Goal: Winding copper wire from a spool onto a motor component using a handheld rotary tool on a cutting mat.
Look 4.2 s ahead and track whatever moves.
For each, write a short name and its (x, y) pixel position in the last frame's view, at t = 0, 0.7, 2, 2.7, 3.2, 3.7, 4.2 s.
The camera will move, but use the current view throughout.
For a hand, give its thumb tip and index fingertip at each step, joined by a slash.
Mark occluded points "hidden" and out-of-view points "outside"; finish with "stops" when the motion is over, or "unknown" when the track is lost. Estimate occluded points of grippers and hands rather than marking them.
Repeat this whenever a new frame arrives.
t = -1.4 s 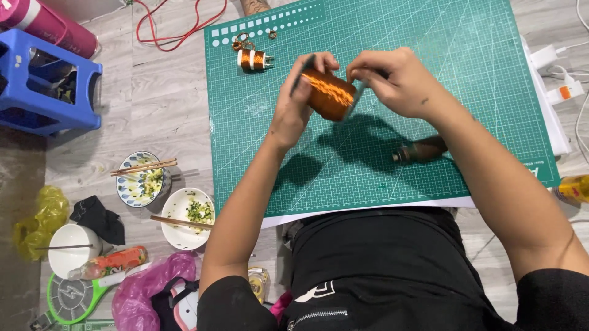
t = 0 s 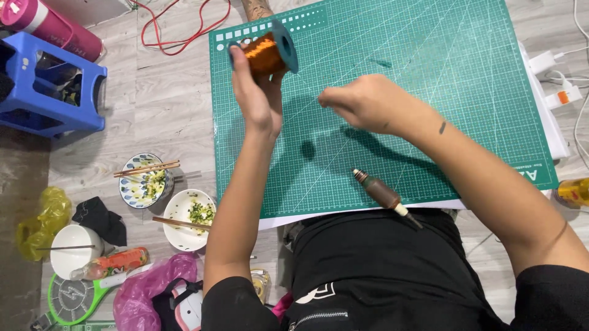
blue spool of copper wire: (265, 53) (327, 86) (314, 78) (326, 84) (326, 88) (337, 99) (332, 98)
brown motor armature with shaft: (382, 193) (382, 193) (382, 193) (380, 185) (418, 103) (401, 90) hidden
left hand: (234, 53)/(255, 41) (308, 74)/(321, 64) (299, 63)/(304, 64) (340, 104)/(327, 61) (346, 106)/(331, 72) (352, 120)/(346, 85) (341, 116)/(338, 84)
right hand: (335, 107)/(326, 103) (354, 102)/(351, 101) (369, 71)/(365, 60) (383, 198)/(373, 175) (423, 119)/(427, 95) (402, 105)/(405, 92) (364, 99)/(347, 69)

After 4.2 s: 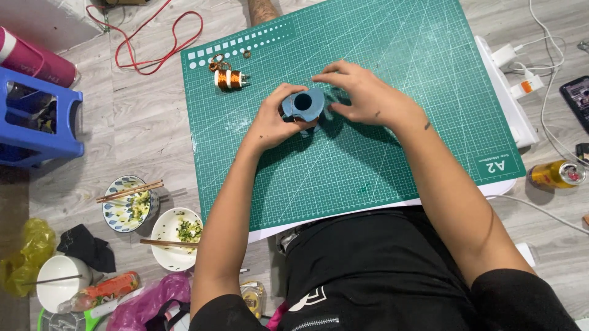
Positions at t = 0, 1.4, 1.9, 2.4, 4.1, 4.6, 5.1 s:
brown motor armature with shaft: hidden (367, 85) (336, 84) (347, 88) stops
left hand: (314, 125)/(308, 94) (318, 112)/(306, 96) (318, 115)/(305, 87) (314, 133)/(301, 80) unknown
right hand: (335, 107)/(315, 80) (367, 105)/(368, 83) (338, 100)/(337, 72) (383, 221)/(391, 224) (405, 186)/(398, 179) (401, 192)/(395, 183) (407, 193)/(401, 183)

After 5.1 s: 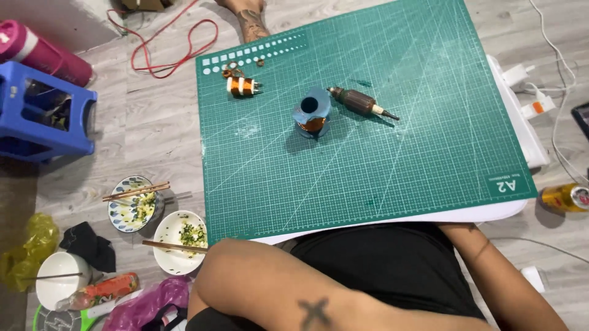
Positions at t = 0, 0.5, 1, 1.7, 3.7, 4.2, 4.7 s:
left hand: outside (331, 225)/(322, 217) (275, 279)/(271, 284) (270, 299)/(268, 303) unknown
right hand: (413, 207)/(407, 197) (407, 211)/(402, 199) (424, 217)/(420, 203) (436, 241)/(432, 224) (438, 241)/(440, 217) (444, 232)/(442, 230) (445, 217)/(435, 186)

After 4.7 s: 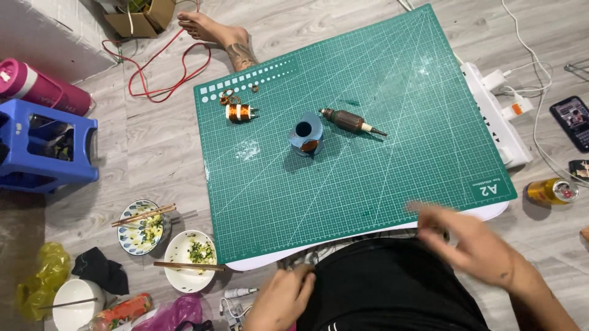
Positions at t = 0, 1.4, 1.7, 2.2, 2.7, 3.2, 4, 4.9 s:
left hand: (307, 278)/(307, 278) (231, 223)/(216, 208) (233, 226)/(216, 213) (279, 194)/(249, 163) (272, 132)/(280, 134) (347, 287)/(345, 285) outside (316, 152)/(285, 96)
right hand: (429, 236)/(418, 208) (466, 180)/(489, 151) (469, 184)/(499, 157) (406, 164)/(414, 122) (338, 116)/(334, 115) (333, 138)/(334, 134) (330, 141)/(332, 137) (328, 142)/(327, 135)

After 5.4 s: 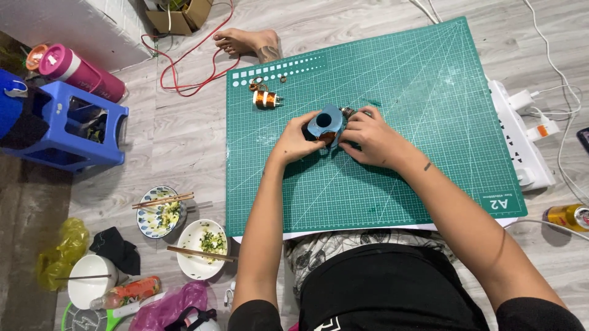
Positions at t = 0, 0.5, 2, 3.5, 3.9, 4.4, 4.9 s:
blue spool of copper wire: (326, 126) (325, 123) (290, 103) (277, 103) (299, 109) (312, 117) (298, 109)
left hand: (328, 144)/(328, 113) (338, 137)/(327, 91) (294, 94)/(275, 85) (277, 91)/(259, 89) (290, 99)/(282, 94) (308, 106)/(304, 93) (300, 95)/(287, 90)
right hand: (341, 145)/(343, 141) (336, 157)/(337, 153) (346, 130)/(350, 132) (348, 121)/(353, 88) (334, 137)/(334, 121) (356, 112)/(355, 110) (383, 94)/(372, 84)

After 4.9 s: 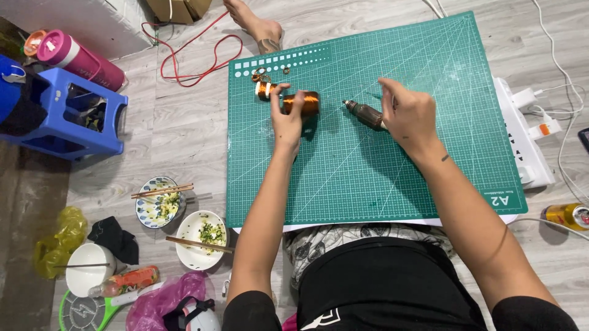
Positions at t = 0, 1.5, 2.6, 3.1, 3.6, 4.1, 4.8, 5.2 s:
blue spool of copper wire: (301, 103) (311, 106) (317, 107) (318, 79) (388, 61) (380, 63) stops
left hand: (303, 88)/(290, 82) (301, 91)/(299, 82) (327, 107)/(316, 84) (330, 81)/(319, 58) (397, 74)/(392, 39) (469, 164)/(460, 143) (374, 164)/(379, 163) (378, 161)/(383, 156)
right hand: (388, 88)/(378, 78) (361, 105)/(359, 103) (424, 68)/(430, 63) (549, 59)/(555, 61) unknown

